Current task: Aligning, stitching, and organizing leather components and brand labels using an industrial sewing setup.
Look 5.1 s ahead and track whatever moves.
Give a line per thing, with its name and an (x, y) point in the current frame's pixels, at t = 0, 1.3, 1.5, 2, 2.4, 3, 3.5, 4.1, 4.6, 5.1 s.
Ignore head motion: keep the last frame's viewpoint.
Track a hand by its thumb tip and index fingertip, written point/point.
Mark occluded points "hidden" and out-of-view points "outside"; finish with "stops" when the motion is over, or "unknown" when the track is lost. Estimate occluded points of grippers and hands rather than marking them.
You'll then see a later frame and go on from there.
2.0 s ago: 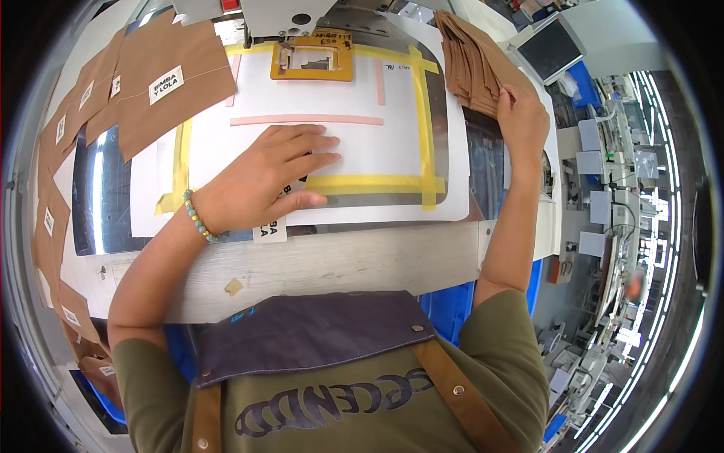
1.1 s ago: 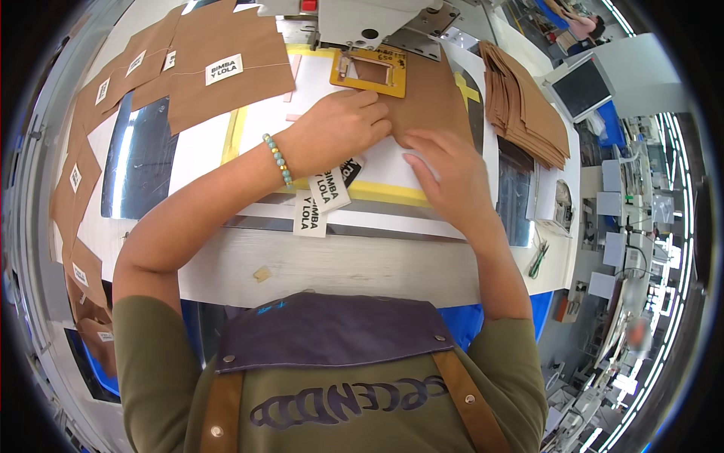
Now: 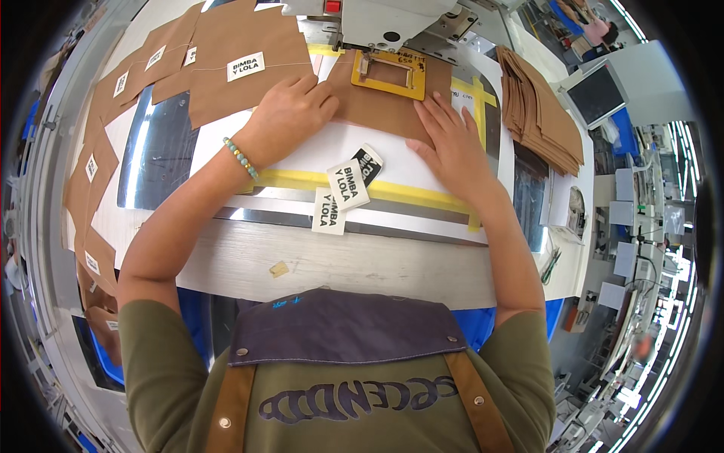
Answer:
brown leather panel: (387, 102) (442, 95) (424, 92) (380, 79) (381, 97) (379, 99) (383, 95) (453, 132) (459, 154) (459, 154)
left hand: (315, 113)/(320, 106) (381, 123)/(383, 120) (357, 120)/(358, 119) (315, 108)/(322, 100) (318, 129)/(332, 101) (329, 134)/(350, 105) (369, 141)/(384, 105) (345, 125)/(350, 102) (365, 143)/(368, 102) (380, 157)/(387, 129)
right hand: (409, 144)/(421, 105) (490, 138)/(487, 124) (471, 134)/(465, 118) (435, 125)/(429, 106) (434, 163)/(437, 127) (425, 140)/(431, 119) (420, 131)/(425, 110) (520, 171)/(520, 153) (521, 210)/(531, 209) (541, 260)/(546, 245)

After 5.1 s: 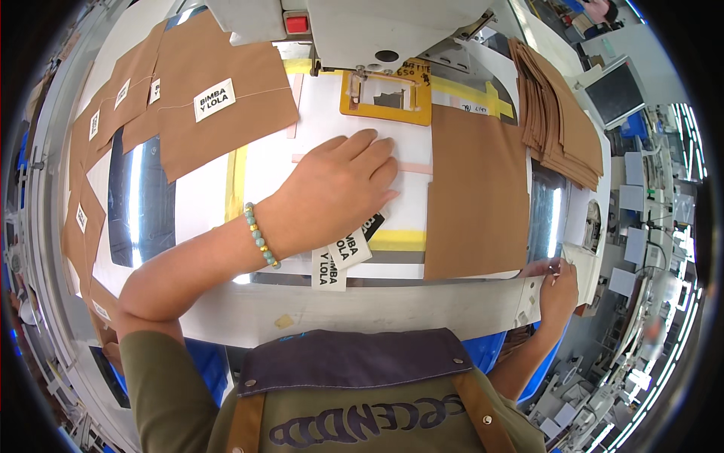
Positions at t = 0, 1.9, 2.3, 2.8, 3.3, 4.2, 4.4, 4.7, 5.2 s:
dark thread snips: (555, 273) (463, 102) (440, 90) (438, 87) (437, 87) (436, 87) (437, 87) (445, 89) (394, 99)
left hand: (382, 196)/(390, 163) (377, 124)/(403, 126) (349, 108)/(378, 106) (340, 100)/(376, 101) (333, 98)/(371, 98) (331, 93)/(371, 97) (330, 90)/(373, 93) (342, 95)/(381, 99) (353, 96)/(380, 110)
right hand: (554, 278)/(560, 261) (455, 110)/(451, 89) (438, 106)/(435, 84) (437, 102)/(436, 82) (436, 102)/(436, 81) (436, 99)/(436, 83) (436, 97)/(436, 84) (460, 105)/(465, 90) (430, 108)/(443, 101)

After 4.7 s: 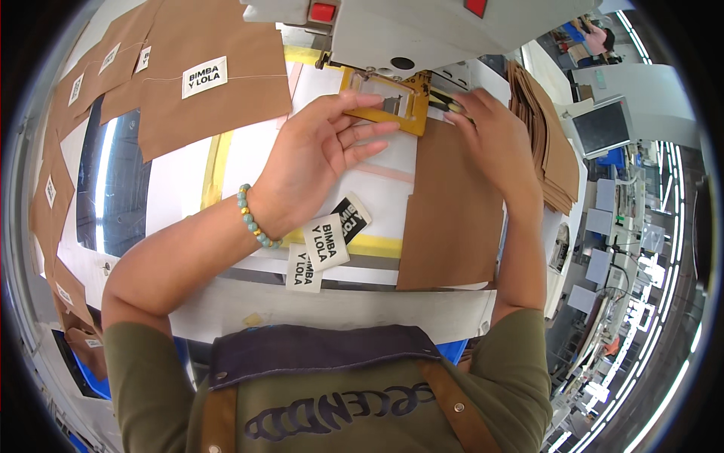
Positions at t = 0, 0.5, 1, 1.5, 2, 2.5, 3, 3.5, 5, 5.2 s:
dark thread snips: (445, 102) (405, 103) (398, 101) (404, 100) (411, 96) hidden hidden hidden hidden hidden
left hand: (340, 91)/(376, 101) (352, 94)/(375, 112) (338, 77)/(371, 105) (333, 63)/(370, 96) (323, 59)/(366, 100) (322, 58)/(370, 100) (323, 53)/(373, 96) stops
right hand: (451, 118)/(458, 103) (423, 117)/(437, 112) (417, 118)/(427, 116) (419, 108)/(435, 112) (421, 107)/(437, 114) (427, 111)/(434, 116) (431, 114)/(438, 112) (432, 114)/(437, 112) (425, 105)/(439, 107) (418, 108)/(435, 107)

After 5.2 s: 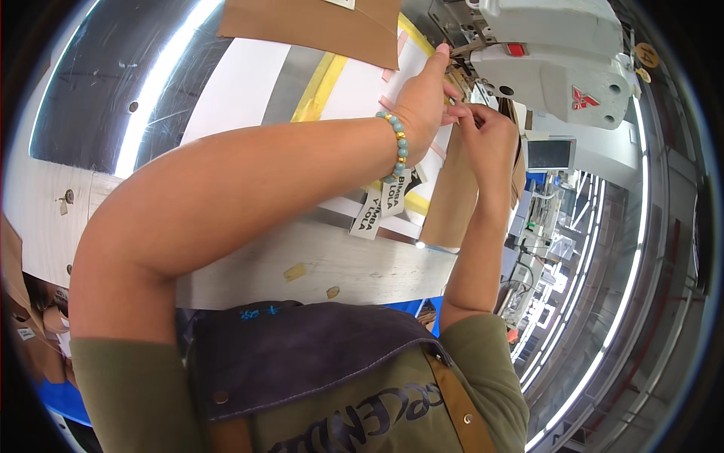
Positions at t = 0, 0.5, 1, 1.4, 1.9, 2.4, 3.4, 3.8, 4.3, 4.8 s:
brown leather panel: (451, 198) (451, 198) (451, 198) (451, 198) (460, 179) (463, 152) (437, 113) stops
dark thread snips: hidden (516, 233) (478, 233) (484, 244) stops
left hand: (444, 43)/(455, 93) (467, 117)/(446, 123) (426, 125)/(415, 112) (419, 116)/(424, 104) (407, 162)/(432, 151) (401, 183)/(420, 171) (356, 120)/(392, 99) (354, 127)/(385, 94) (353, 138)/(391, 100) (351, 129)/(396, 99)
right hand: (462, 109)/(467, 111) (514, 236)/(518, 237) (480, 229)/(481, 224) (438, 244)/(453, 219) (417, 234)/(437, 196) (434, 195)/(453, 161) (448, 170)/(468, 137) (436, 191)/(454, 154) (427, 191)/(445, 151) (441, 181)/(464, 152)

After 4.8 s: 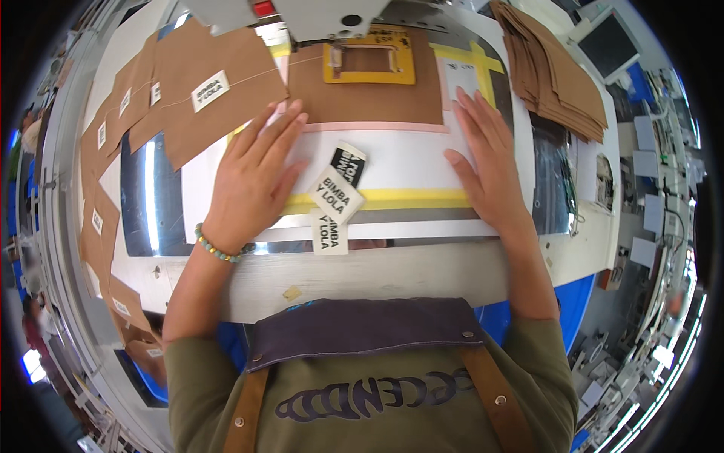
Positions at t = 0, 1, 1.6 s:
right hand: (443, 154)/(455, 104) (436, 165)/(435, 117) (373, 162)/(372, 148)

